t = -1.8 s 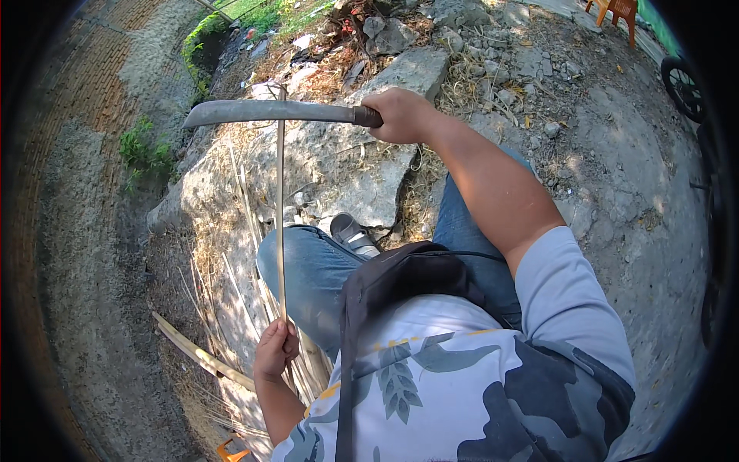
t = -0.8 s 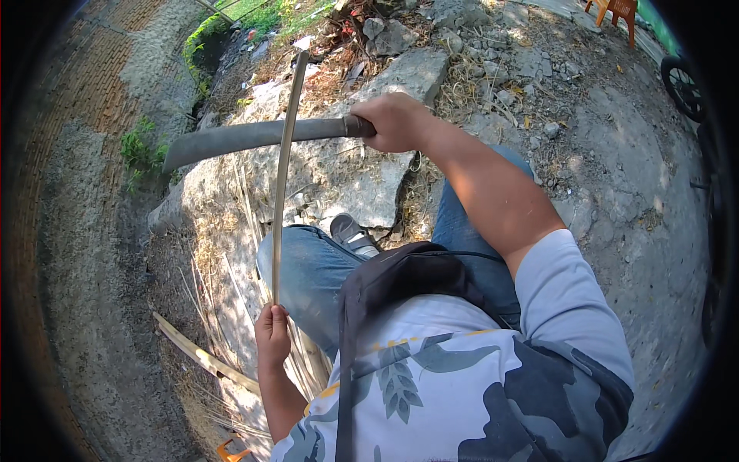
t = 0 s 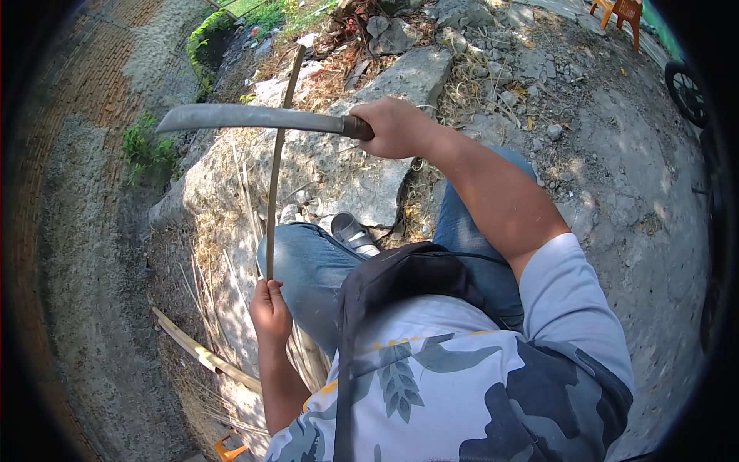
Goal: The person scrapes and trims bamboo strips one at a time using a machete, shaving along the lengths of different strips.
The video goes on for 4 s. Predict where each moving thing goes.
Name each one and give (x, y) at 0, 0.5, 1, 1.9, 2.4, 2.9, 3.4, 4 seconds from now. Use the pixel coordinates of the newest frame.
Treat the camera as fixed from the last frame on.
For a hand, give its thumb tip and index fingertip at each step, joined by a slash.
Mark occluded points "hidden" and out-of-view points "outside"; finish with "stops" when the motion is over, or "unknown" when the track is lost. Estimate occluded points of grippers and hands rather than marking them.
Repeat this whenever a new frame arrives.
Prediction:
machete with brown handle: (277, 118) (311, 88) (291, 181) (307, 116) (293, 162) (284, 187) (284, 153) (291, 141)
long thin bamboo strip: (275, 179) (277, 184) (290, 168) (299, 183) (268, 186) (267, 176) (275, 178) (282, 185)
left hand: (271, 281)/(280, 288) (271, 283)/(276, 285) (285, 276)/(292, 281) (287, 283)/(294, 289) (273, 292)/(281, 297) (275, 282)/(285, 287) stops
right hand: (364, 140)/(364, 130) (382, 127)/(379, 119) (369, 166)/(361, 160) (383, 135)/(380, 129) (376, 156)/(372, 148) (358, 180)/(359, 164) (354, 163)/(368, 145) (372, 143)/(373, 131)

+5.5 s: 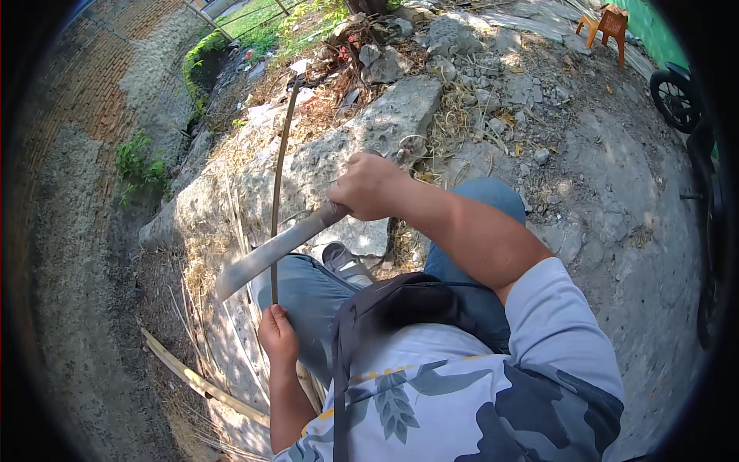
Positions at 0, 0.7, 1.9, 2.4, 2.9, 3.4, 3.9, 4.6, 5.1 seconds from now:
machete with brown handle: (290, 239) (295, 251) (295, 148) (293, 128) (294, 259) (287, 167) (291, 171) (286, 161) (289, 253)
long thin bamboo strip: (276, 206) (294, 212) (283, 205) (279, 208) (293, 209) (279, 205) (284, 212) (281, 206) (289, 205)
right hand: (352, 206)/(349, 200) (351, 206)/(347, 199) (374, 157)/(374, 149) (374, 155)/(373, 148) (351, 213)/(350, 211) (367, 169)/(369, 160) (365, 172)/(364, 166) (367, 173)/(364, 164) (350, 208)/(347, 204)

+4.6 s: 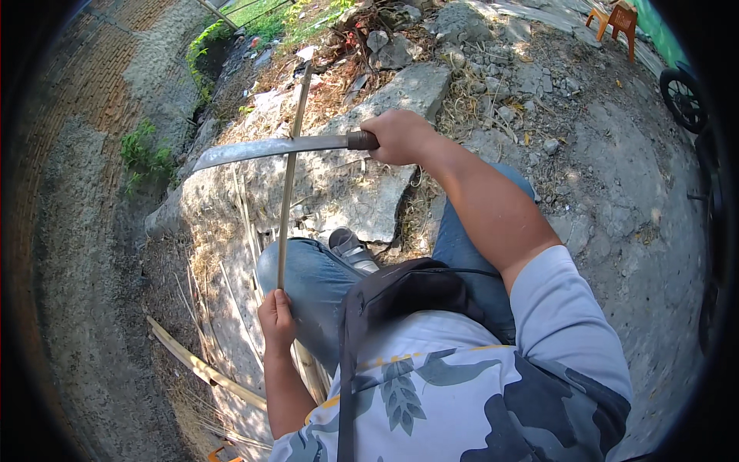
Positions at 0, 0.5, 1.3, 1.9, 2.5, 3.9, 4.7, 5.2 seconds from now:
machete with brown handle: (293, 144) (295, 237) (293, 199) (294, 234) (291, 220) (291, 219) (292, 223) (292, 139)
long thin bamboo strip: (288, 189) (296, 189) (296, 185) (295, 199) (287, 201) (285, 204) (286, 206) (275, 219)
left hand: (278, 290)/(288, 305) (279, 290)/(289, 305) (276, 298)/(285, 312) (276, 304)/(285, 316) (272, 308)/(281, 321) (272, 312)/(282, 322) (270, 312)/(279, 322) (268, 321)/(277, 331)
right hand: (375, 156)/(372, 148) (357, 191)/(355, 187) (365, 167)/(365, 163) (361, 187)/(356, 184) (364, 183)/(362, 174) (364, 182)/(359, 174) (363, 182)/(360, 175) (377, 144)/(379, 137)

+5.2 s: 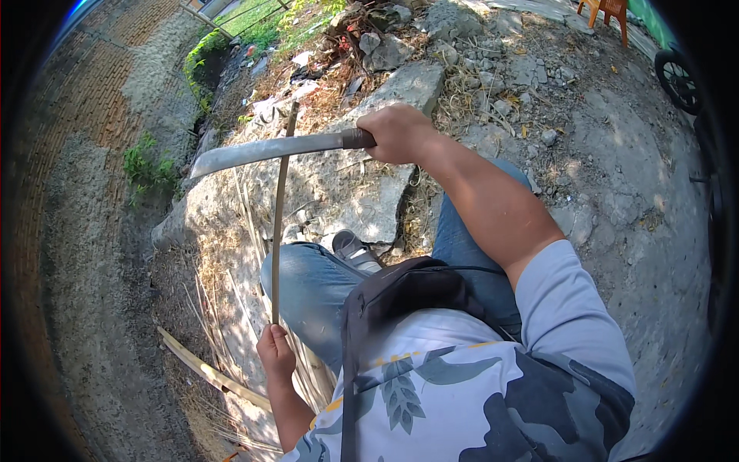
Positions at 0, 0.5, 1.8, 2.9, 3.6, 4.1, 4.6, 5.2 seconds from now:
machete with brown handle: (289, 146) (308, 88) (301, 164) (277, 147) (288, 126) (287, 138) (288, 203) (288, 231)
long thin bamboo strip: (277, 224) (271, 236) (289, 242) (275, 177) (284, 179) (296, 181) (290, 179) (291, 184)
left hand: (274, 324)/(284, 334) (261, 339)/(270, 350) (294, 345)/(269, 334) (284, 307)/(296, 317) (287, 314)/(302, 325) (289, 320)/(305, 337) (284, 328)/(299, 345) (284, 333)/(298, 351)
right hand: (372, 146)/(374, 139) (384, 118)/(388, 110) (367, 167)/(370, 157) (366, 150)/(367, 141) (370, 141)/(375, 131) (372, 142)/(373, 135) (366, 162)/(365, 155) (360, 178)/(360, 171)

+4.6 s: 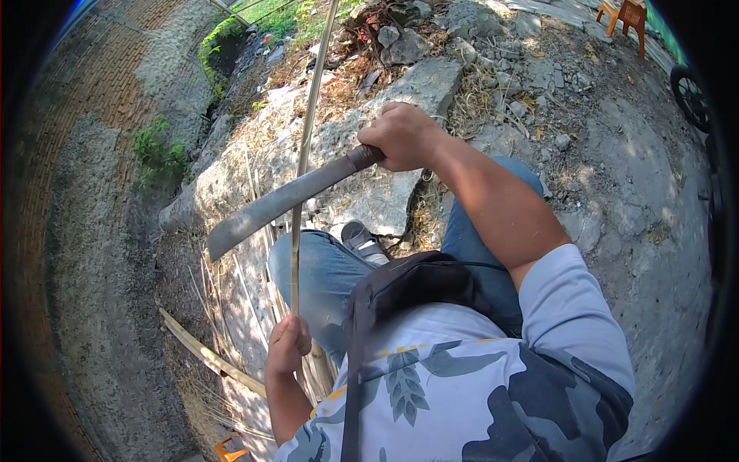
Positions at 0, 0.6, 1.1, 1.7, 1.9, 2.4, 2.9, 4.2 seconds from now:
machete with brown handle: (299, 191) (299, 218) (298, 152) (322, 93) (299, 163) (325, 75) (302, 216) (311, 111)
long thin bamboo strip: (303, 167) (303, 173) (289, 178) (302, 176) (303, 179) (289, 185) (295, 178) (280, 176)
left hand: (289, 316)/(302, 334) (288, 320)/(301, 340) (281, 327)/(295, 345) (285, 328)/(298, 345) (288, 325)/(301, 342) (272, 351)/(285, 368) (284, 337)/(297, 354) (274, 324)/(286, 337)
right hand: (380, 154)/(379, 147) (373, 169)/(373, 162) (385, 141)/(385, 133) (402, 112)/(404, 105) (385, 142)/(386, 134) (408, 103)/(408, 93) (375, 166)/(375, 158) (394, 126)/(399, 116)

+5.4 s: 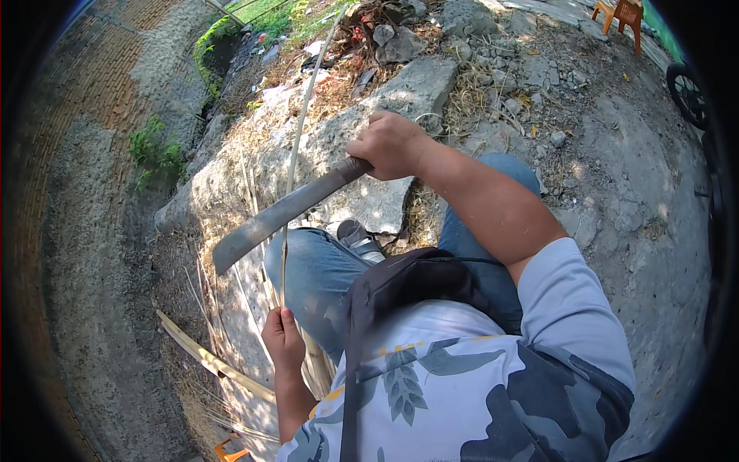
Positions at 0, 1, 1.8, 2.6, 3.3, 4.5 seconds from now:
machete with brown handle: (296, 203) (300, 152) (306, 131) (302, 156) (309, 147) (307, 138)
long thin bamboo strip: (292, 167) (287, 187) (288, 184) (300, 171) (323, 169) (288, 172)
left hand: (284, 307)/(293, 316) (285, 300)/(302, 310) (287, 299)/(302, 310) (295, 295)/(310, 308) (300, 296)/(311, 308) (290, 294)/(307, 307)
right hand: (369, 163)/(367, 158) (366, 158)/(375, 142) (381, 139)/(380, 128) (374, 157)/(380, 146) (378, 154)/(386, 144) (376, 154)/(380, 145)

